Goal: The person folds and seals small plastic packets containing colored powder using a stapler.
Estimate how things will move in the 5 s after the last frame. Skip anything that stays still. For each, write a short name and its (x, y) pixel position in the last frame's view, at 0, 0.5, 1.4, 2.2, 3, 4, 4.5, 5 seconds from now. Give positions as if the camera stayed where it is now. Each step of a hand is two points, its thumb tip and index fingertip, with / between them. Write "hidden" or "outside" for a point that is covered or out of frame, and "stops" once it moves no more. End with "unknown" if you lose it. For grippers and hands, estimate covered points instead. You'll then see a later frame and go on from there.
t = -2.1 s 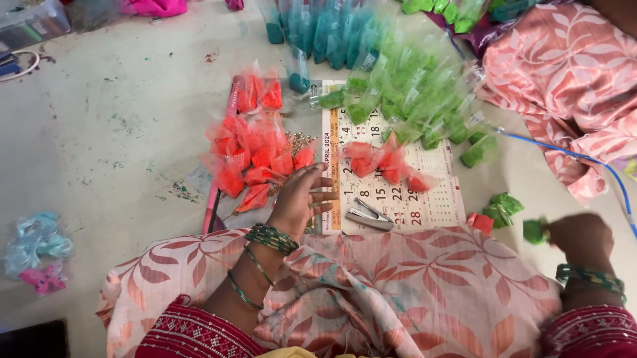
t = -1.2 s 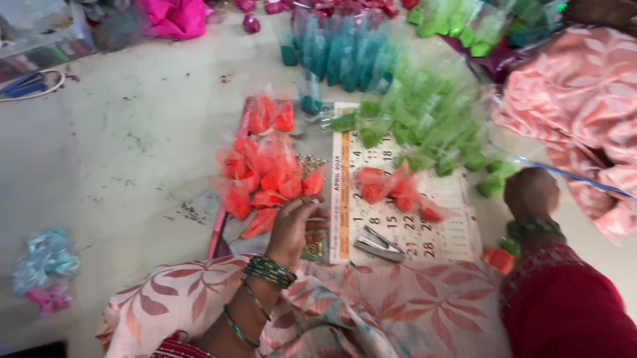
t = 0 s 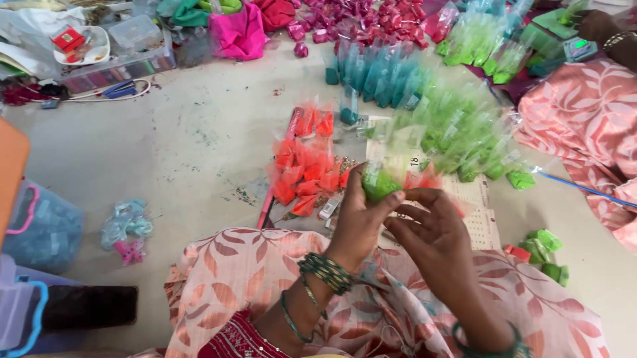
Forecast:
clear plastic bag of green powder: (383, 182) (445, 166) (450, 176) (455, 175) (464, 180) (463, 182) (460, 181) (449, 185)
left hand: (400, 195)/(387, 166) (419, 183)/(406, 164) (427, 192)/(417, 172) (428, 196)/(425, 177) (427, 199)/(433, 182) (430, 208)/(432, 188) (430, 204)/(426, 191) (419, 205)/(419, 195)
right hand: (396, 223)/(406, 198) (437, 195)/(449, 172) (442, 200)/(443, 189) (448, 203)/(457, 187) (456, 208)/(461, 186) (455, 208)/(456, 190) (450, 206)/(452, 190) (442, 211)/(444, 195)

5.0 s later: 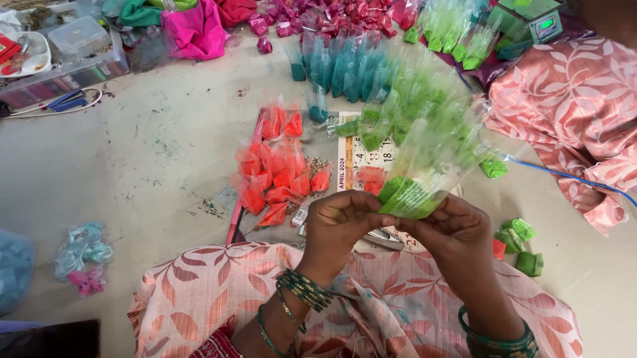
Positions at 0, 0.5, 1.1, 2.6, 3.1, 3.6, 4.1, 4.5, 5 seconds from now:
clear plastic bag of green powder: (412, 193) (396, 196) (396, 195) (402, 217) (401, 224) (398, 229) (400, 227) (392, 228) (385, 224)
left hand: (382, 218)/(380, 206) (379, 218)/(371, 199) (380, 215)/(373, 195) (386, 220)/(383, 204) (393, 221)/(385, 207) (393, 212)/(386, 198) (393, 208)/(389, 197) (385, 207)/(383, 195) (375, 201)/(369, 176)
right hand: (407, 221)/(408, 203) (402, 229)/(409, 221) (409, 218)/(416, 197) (414, 220)/(426, 207) (423, 218)/(434, 212) (424, 217)/(434, 203) (427, 217)/(428, 201) (419, 212)/(429, 202) (409, 195)/(417, 171)

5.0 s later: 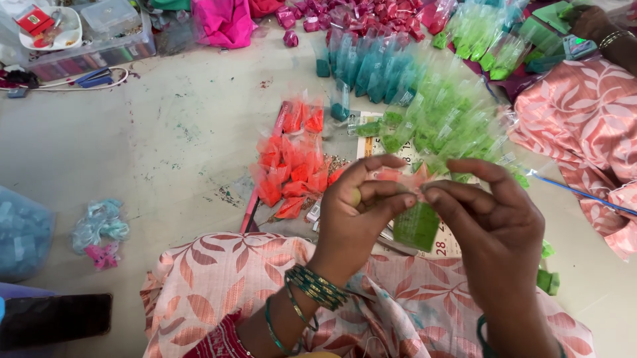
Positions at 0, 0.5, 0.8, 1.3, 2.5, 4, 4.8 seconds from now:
clear plastic bag of green powder: (416, 223) (361, 211) (357, 209) (363, 202) (362, 202) (362, 204) (404, 201)
left hand: (406, 199)/(403, 174) (362, 193)/(364, 190) (351, 192)/(351, 180) (344, 185)/(343, 178) (345, 204)/(348, 186) (347, 208)/(350, 187) (396, 217)/(388, 202)
right hand: (444, 196)/(454, 172) (373, 197)/(372, 194) (373, 200)/(373, 197) (373, 192)/(374, 190) (374, 193)/(374, 192) (374, 197)/(375, 198) (414, 173)/(412, 168)

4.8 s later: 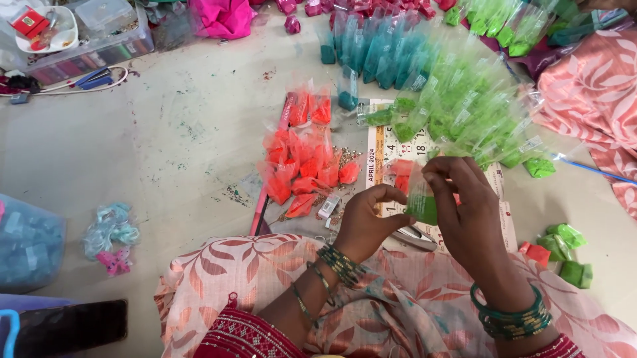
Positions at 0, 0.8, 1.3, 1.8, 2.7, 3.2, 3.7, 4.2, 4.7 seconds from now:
clear plastic bag of green powder: (422, 204) (412, 214) (384, 205) (384, 203) (396, 204) (396, 207) (396, 207) (405, 201) (400, 202)
left hand: (414, 220)/(404, 204) (414, 204)/(405, 199) (385, 184)/(380, 179) (382, 182)/(377, 177) (390, 191)/(382, 185) (390, 193)/(385, 186) (391, 191)/(386, 182) (399, 203)/(390, 197) (394, 197)/(385, 189)
right hand: (433, 176)/(430, 170) (435, 177)/(437, 170) (415, 193)/(414, 172) (411, 194)/(408, 183) (414, 192)/(413, 187) (413, 193)/(417, 181) (412, 195)/(416, 190) (423, 188)/(424, 181) (415, 195)/(417, 187)

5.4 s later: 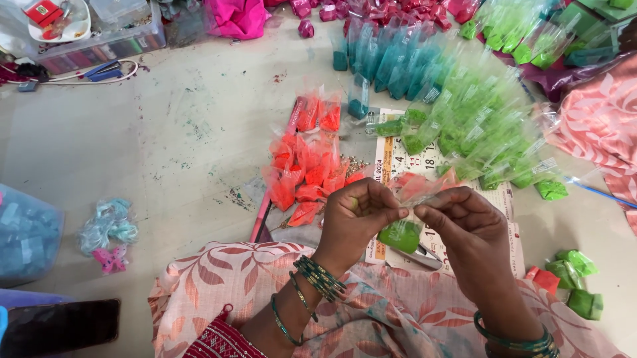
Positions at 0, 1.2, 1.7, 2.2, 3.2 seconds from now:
clear plastic bag of green powder: (400, 232) (387, 216) (384, 214) (386, 218) (376, 215)
left hand: (401, 213)/(393, 205) (376, 187)/(383, 182) (372, 184)/(380, 179) (378, 186)/(383, 183) (356, 176)/(364, 174)
right hand: (426, 212)/(431, 205) (410, 223)/(404, 207) (406, 223)/(400, 207) (411, 220)/(406, 200) (396, 233)/(391, 209)

